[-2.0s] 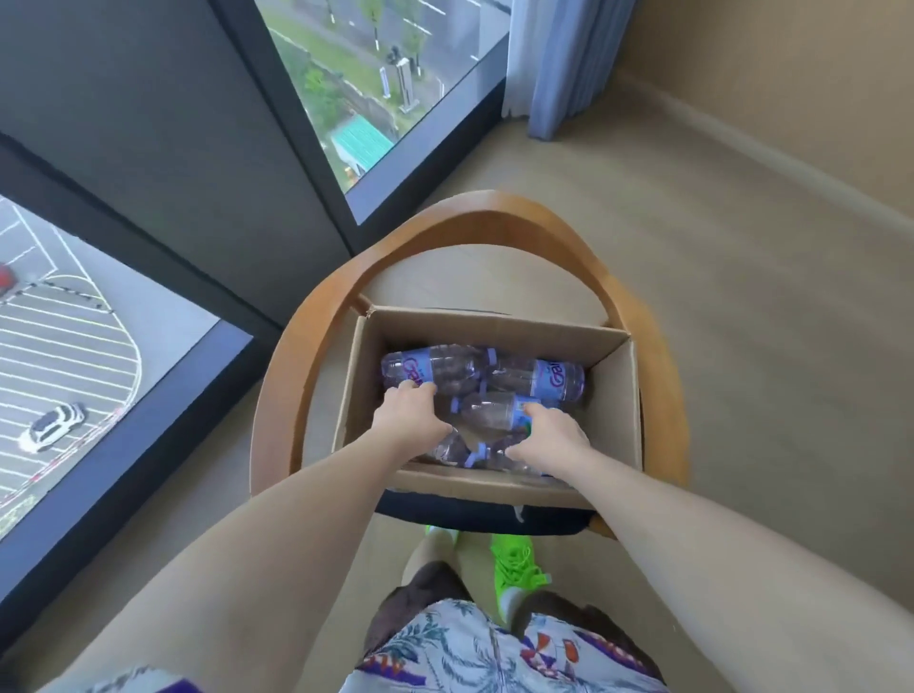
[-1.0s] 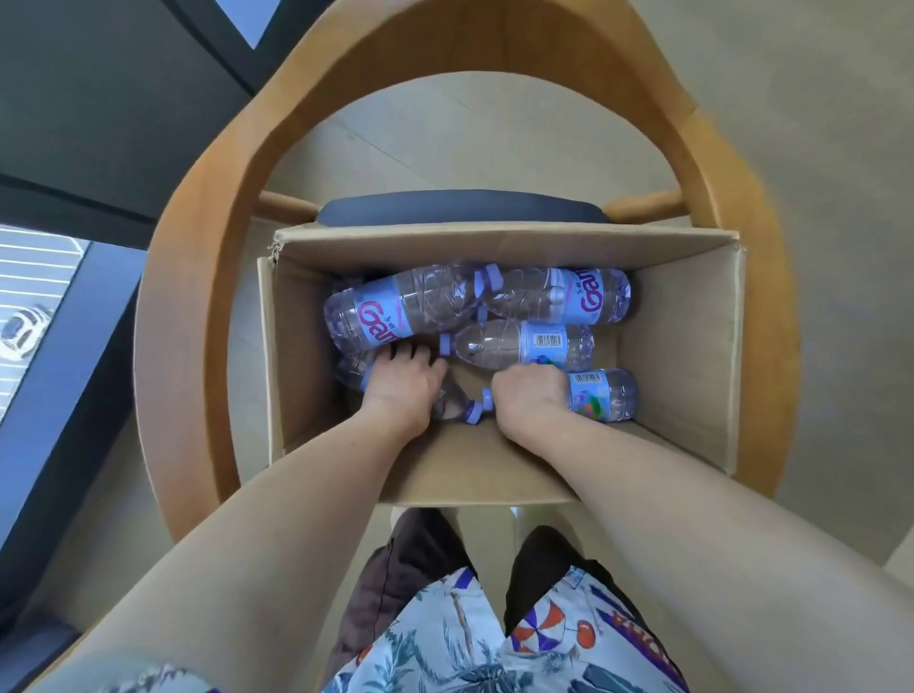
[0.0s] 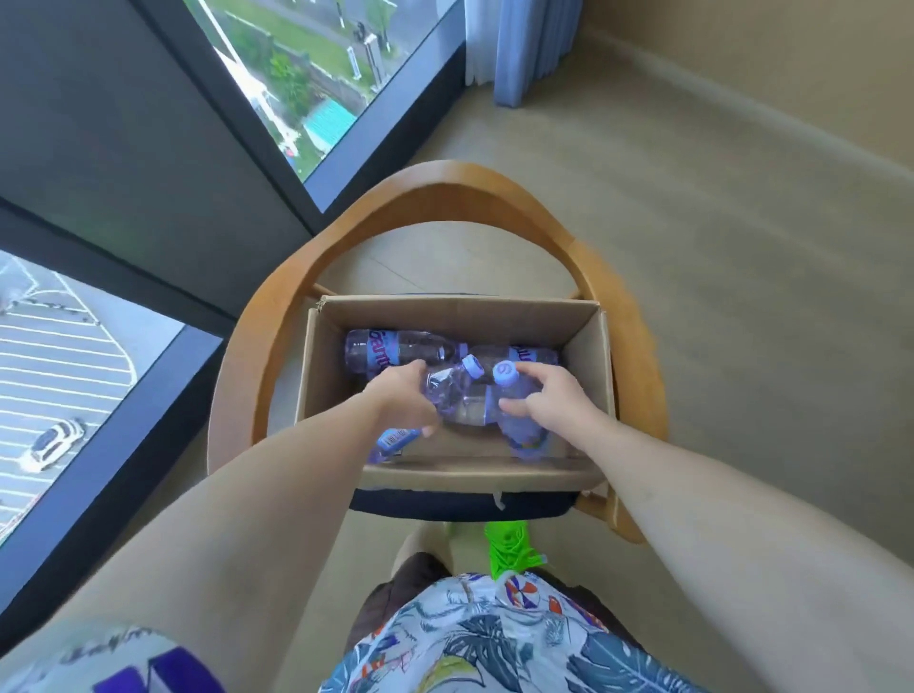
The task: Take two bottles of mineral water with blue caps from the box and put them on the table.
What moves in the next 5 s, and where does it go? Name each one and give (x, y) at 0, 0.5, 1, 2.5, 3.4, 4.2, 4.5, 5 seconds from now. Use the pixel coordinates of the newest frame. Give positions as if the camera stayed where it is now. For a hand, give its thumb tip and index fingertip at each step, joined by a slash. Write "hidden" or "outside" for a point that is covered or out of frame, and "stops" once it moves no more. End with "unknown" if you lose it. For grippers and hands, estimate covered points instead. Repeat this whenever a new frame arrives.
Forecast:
blue-capped water bottle: (421, 407) (385, 416) outside hidden hidden hidden hidden hidden
blue-capped water bottle: (520, 412) (492, 403) outside hidden hidden hidden hidden hidden
left hand: (429, 431)/(423, 391) (417, 402)/(399, 377) outside unknown
right hand: (499, 408)/(508, 371) (502, 301)/(476, 334) outside unknown

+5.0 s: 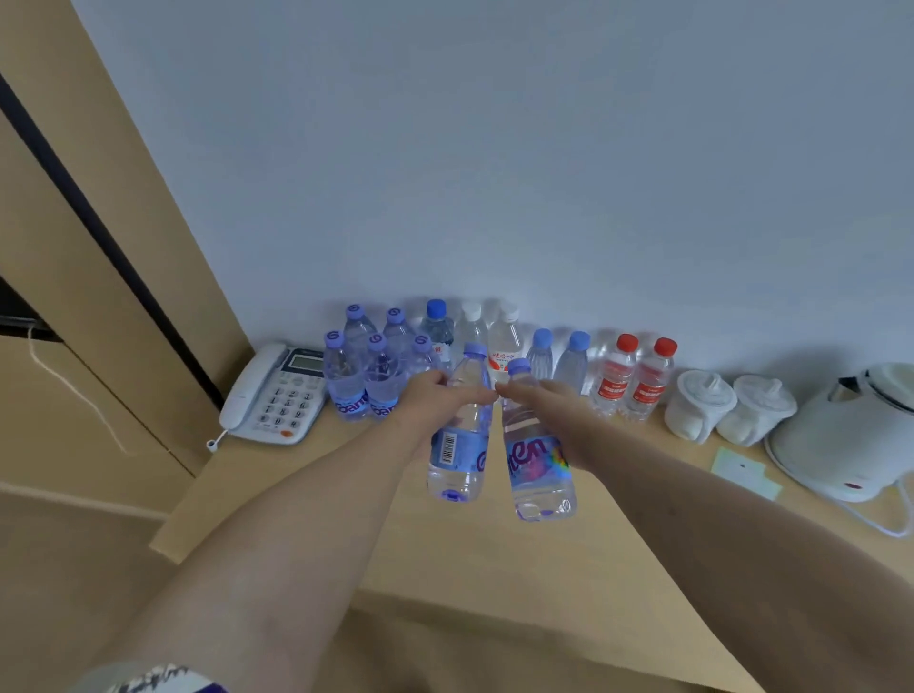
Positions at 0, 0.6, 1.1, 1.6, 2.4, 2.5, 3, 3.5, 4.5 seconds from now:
blue-capped water bottle: (461, 426) (469, 409) (461, 399) (463, 395) (466, 380) (466, 381) (466, 380) (458, 388) hidden
blue-capped water bottle: (536, 444) (525, 413) (513, 395) (517, 395) (504, 379) (504, 379) (504, 382) (499, 388) hidden
left hand: (499, 393)/(466, 391) (481, 424)/(477, 390) (459, 373)/(478, 363) (461, 390)/(464, 376) (457, 368)/(469, 357) (460, 367)/(469, 356) (454, 366)/(469, 354) (500, 340)/(505, 311) unknown
right hand: (494, 389)/(506, 395) (505, 397)/(518, 386) (504, 393)/(506, 368) (503, 390)/(523, 376) (503, 378)/(506, 354) (504, 377)/(507, 354) (510, 377)/(503, 351) (533, 363)/(550, 327) unknown

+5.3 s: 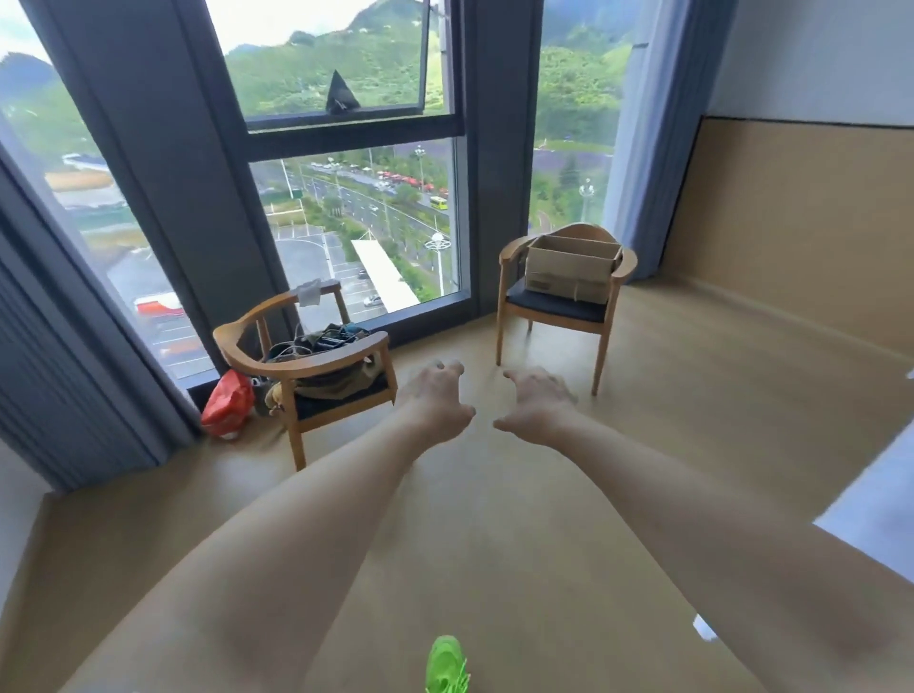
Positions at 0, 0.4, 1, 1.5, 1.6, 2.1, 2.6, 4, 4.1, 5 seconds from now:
blue-capped water bottle: hidden hidden hidden (560, 260) (560, 260) (560, 260) (560, 260) (554, 267) (554, 264) (500, 195)
blue-capped water bottle: hidden hidden hidden hidden hidden hidden (574, 242) (576, 287) (577, 283) (527, 190)
left hand: (473, 406)/(460, 367) (514, 304)/(510, 281) (554, 248)/(552, 238) (566, 213)/(565, 204) (565, 211)/(564, 204) (558, 212)/(557, 208) (559, 232)/(557, 231) (559, 271)/(557, 268) (562, 268)/(557, 264) (510, 192)/(496, 189)
right hand: (492, 417)/(503, 368) (530, 311)/(546, 288) (570, 259)/(580, 245) (575, 222)/(584, 213) (573, 220)/(582, 211) (570, 216)/(581, 212) (578, 238)/(583, 238) (572, 284)/(577, 284) (571, 280)/(578, 281) (519, 186)/(520, 192)

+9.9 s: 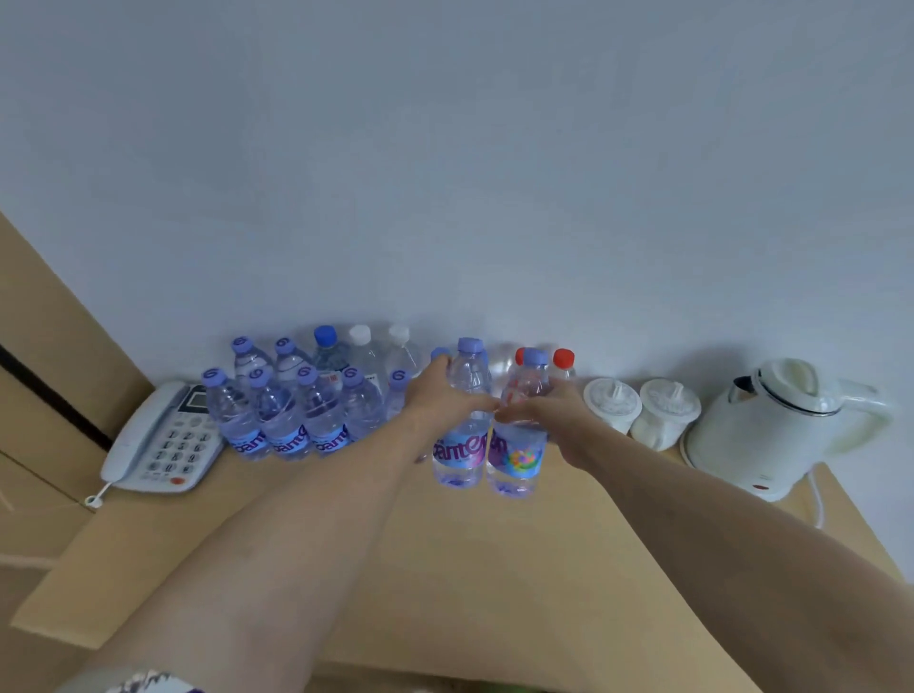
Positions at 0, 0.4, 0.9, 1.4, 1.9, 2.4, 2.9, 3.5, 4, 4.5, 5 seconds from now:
blue-capped water bottle: (463, 416) (460, 411) (450, 414) (446, 412) (446, 414) (444, 413) (446, 413) (448, 414) (440, 419) hidden hidden
blue-capped water bottle: (521, 424) (513, 426) (494, 423) (492, 422) (492, 420) (490, 415) (492, 415) (491, 414) (488, 431) (488, 431) hidden
left hand: (504, 401)/(466, 367) (493, 411)/(460, 376) (472, 405)/(454, 387) (457, 397)/(449, 388) (464, 403)/(453, 385) (464, 405)/(449, 384) (464, 406)/(452, 383) (465, 400)/(454, 382) (464, 363)/(457, 339) (614, 386)/(620, 333) outside
right hand: (500, 421)/(513, 402) (495, 437)/(502, 393) (492, 440)/(494, 409) (474, 412)/(509, 394) (484, 416)/(498, 387) (488, 412)/(498, 387) (502, 410)/(492, 381) (508, 398)/(492, 371) (495, 398)/(502, 345) (632, 439)/(683, 371) outside

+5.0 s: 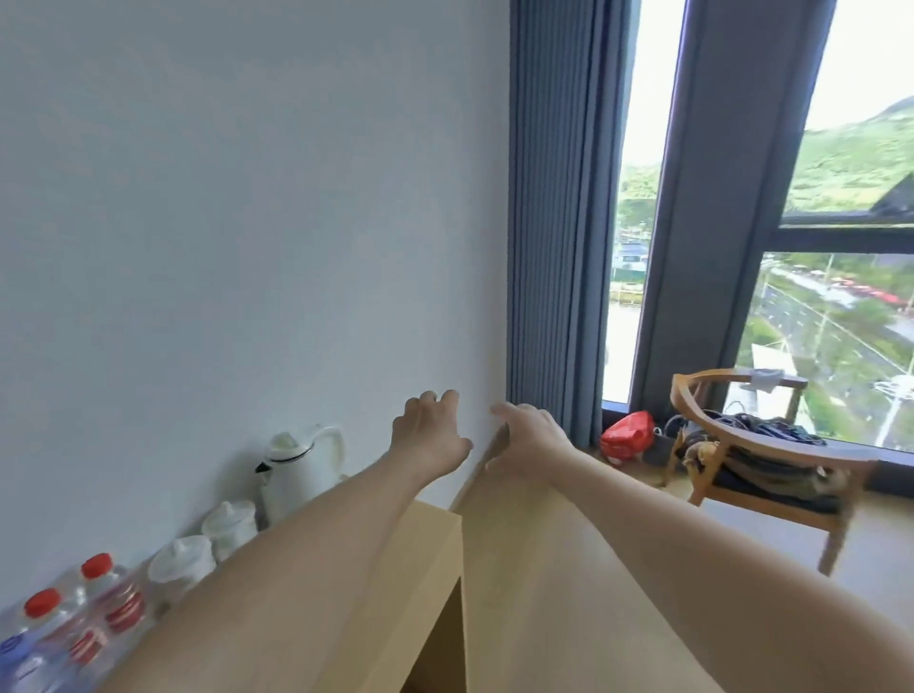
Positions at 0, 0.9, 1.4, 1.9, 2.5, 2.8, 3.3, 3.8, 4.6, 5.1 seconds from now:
left hand: (469, 437)/(452, 398) outside outside outside outside outside outside outside outside outside
right hand: (488, 462)/(492, 404) outside outside outside outside outside outside outside outside outside

